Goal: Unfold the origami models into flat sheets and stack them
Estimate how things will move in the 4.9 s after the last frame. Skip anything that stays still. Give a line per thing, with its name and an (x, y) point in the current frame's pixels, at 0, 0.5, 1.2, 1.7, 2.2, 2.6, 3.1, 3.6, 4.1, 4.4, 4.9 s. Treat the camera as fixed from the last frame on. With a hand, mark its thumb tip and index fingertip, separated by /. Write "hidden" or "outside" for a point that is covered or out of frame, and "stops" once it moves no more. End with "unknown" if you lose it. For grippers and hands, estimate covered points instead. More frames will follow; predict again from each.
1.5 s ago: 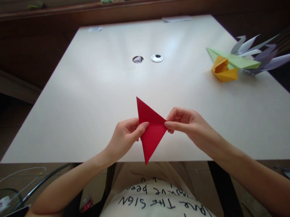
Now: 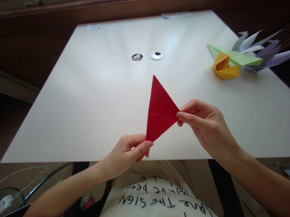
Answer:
red origami paper: (159, 112) (150, 130) (151, 117) (159, 117) (165, 124) (170, 123) (171, 136) (164, 134) (161, 125) (166, 130) (168, 126)
left hand: (153, 142)/(145, 159) (150, 127)/(153, 134) (141, 112)/(165, 110) (161, 127)/(157, 107) (168, 138)/(161, 108) (167, 142)/(158, 104) (149, 142)/(168, 115) (148, 131)/(161, 120) (161, 133)/(161, 124) (164, 137)/(167, 129) (162, 135)/(166, 130)
right hand: (177, 113)/(182, 115) (166, 127)/(164, 127) (161, 116)/(160, 118) (156, 131)/(155, 118) (157, 145)/(157, 134) (163, 126)/(162, 109) (170, 124)/(161, 111) (175, 150)/(156, 115) (175, 118)/(172, 89) (177, 112)/(173, 115) (181, 109)/(178, 114)

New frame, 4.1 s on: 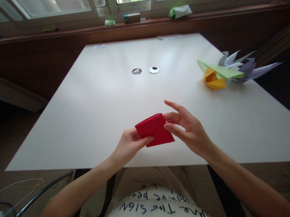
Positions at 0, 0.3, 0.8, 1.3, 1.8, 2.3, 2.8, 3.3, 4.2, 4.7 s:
red origami paper: (155, 130) (159, 134) (160, 131) (153, 131) (153, 140) (151, 146) (153, 140) (154, 139) (154, 134) (150, 128)
left hand: (155, 137)/(155, 130) (157, 140)/(160, 133) (156, 138)/(159, 134) (145, 129)/(146, 128) (152, 135)/(154, 135) (147, 132)/(148, 136) (155, 136)/(156, 137) (140, 136)/(149, 129) (147, 136)/(149, 135) (151, 135)/(152, 131)
right hand: (164, 124)/(162, 102) (166, 119)/(163, 122) (168, 117)/(167, 121) (162, 126)/(163, 133) (157, 136)/(157, 142) (154, 142)/(161, 149) (161, 130)/(163, 143) (172, 134)/(160, 131) (166, 130)/(164, 126) (159, 132)/(155, 136)

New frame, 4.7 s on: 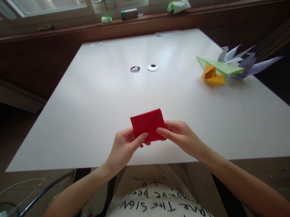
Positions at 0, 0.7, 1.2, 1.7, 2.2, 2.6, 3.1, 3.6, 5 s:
red origami paper: (148, 126) (149, 125) (155, 130) (154, 130) (147, 125) (150, 132) (151, 137) (147, 133) (149, 136)
left hand: (149, 133)/(151, 130) (149, 132)/(152, 129) (141, 131)/(152, 134) (144, 136)/(152, 131) (149, 134)/(148, 126) (141, 145)/(144, 126) (139, 138)/(146, 133) (139, 133)/(140, 119) (140, 129)/(142, 127)
right hand: (157, 130)/(153, 134) (162, 128)/(160, 138) (172, 132)/(170, 143) (171, 131)/(171, 143) (158, 133)/(156, 117) (162, 143)/(155, 126) (164, 143)/(154, 132) (161, 131)/(161, 135) (157, 136)/(164, 125)

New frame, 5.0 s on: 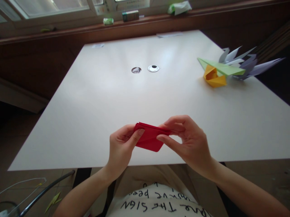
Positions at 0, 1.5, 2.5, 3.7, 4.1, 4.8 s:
red origami paper: (151, 136) (149, 137) (149, 138) (151, 142) (155, 136) (154, 135)
left hand: (142, 129)/(143, 127) (137, 135)/(139, 133) (139, 132)/(142, 131) (149, 135)/(151, 124) (146, 134)/(144, 129) (142, 133)/(142, 130)
right hand: (159, 136)/(166, 126) (165, 133)/(178, 125) (164, 129)/(163, 130) (156, 130)/(154, 129) (164, 126)/(164, 126) (168, 134)/(169, 132)

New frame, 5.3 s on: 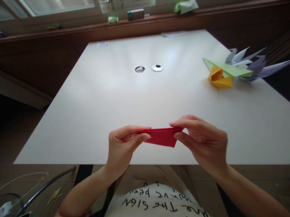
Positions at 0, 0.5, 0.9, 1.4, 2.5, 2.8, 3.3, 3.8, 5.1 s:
red origami paper: (161, 136) (163, 138) (162, 135) (161, 143) (158, 127) (153, 124) (155, 121) (158, 118) (156, 132)
left hand: (149, 133)/(148, 128) (152, 136)/(153, 133) (152, 143)/(150, 138) (157, 135)/(154, 136) (160, 134)/(158, 125) (161, 131)/(161, 128) (163, 135)/(163, 134) (141, 124)/(144, 121) (142, 134)/(142, 127)
right hand: (173, 133)/(172, 126) (178, 134)/(177, 130) (179, 143)/(183, 139) (169, 130)/(169, 131) (174, 120)/(175, 118) (172, 123)/(173, 121) (173, 119)/(174, 118) (164, 131)/(163, 121) (173, 143)/(174, 128)

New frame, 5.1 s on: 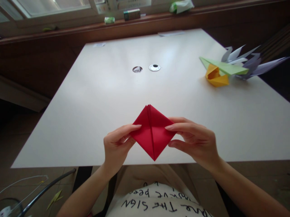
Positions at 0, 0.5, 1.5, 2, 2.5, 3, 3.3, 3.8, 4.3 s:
red origami paper: (152, 131) (153, 126) (154, 134) (157, 130) (154, 128) (155, 130) (156, 134) (158, 139) (157, 141)
left hand: (139, 134)/(139, 126) (141, 131)/(144, 132) (140, 140)/(144, 134) (147, 144)/(153, 141) (149, 138)/(146, 118) (148, 136)/(145, 121) (151, 137)/(146, 120) (148, 141)/(151, 136) (148, 142)/(150, 138)
right hand: (169, 142)/(169, 127) (176, 128)/(175, 124) (172, 142)/(169, 135) (168, 142)/(164, 139) (165, 134)/(165, 139) (164, 134)/(169, 129) (163, 138)/(169, 129) (170, 134)/(171, 132) (175, 131)/(171, 138)

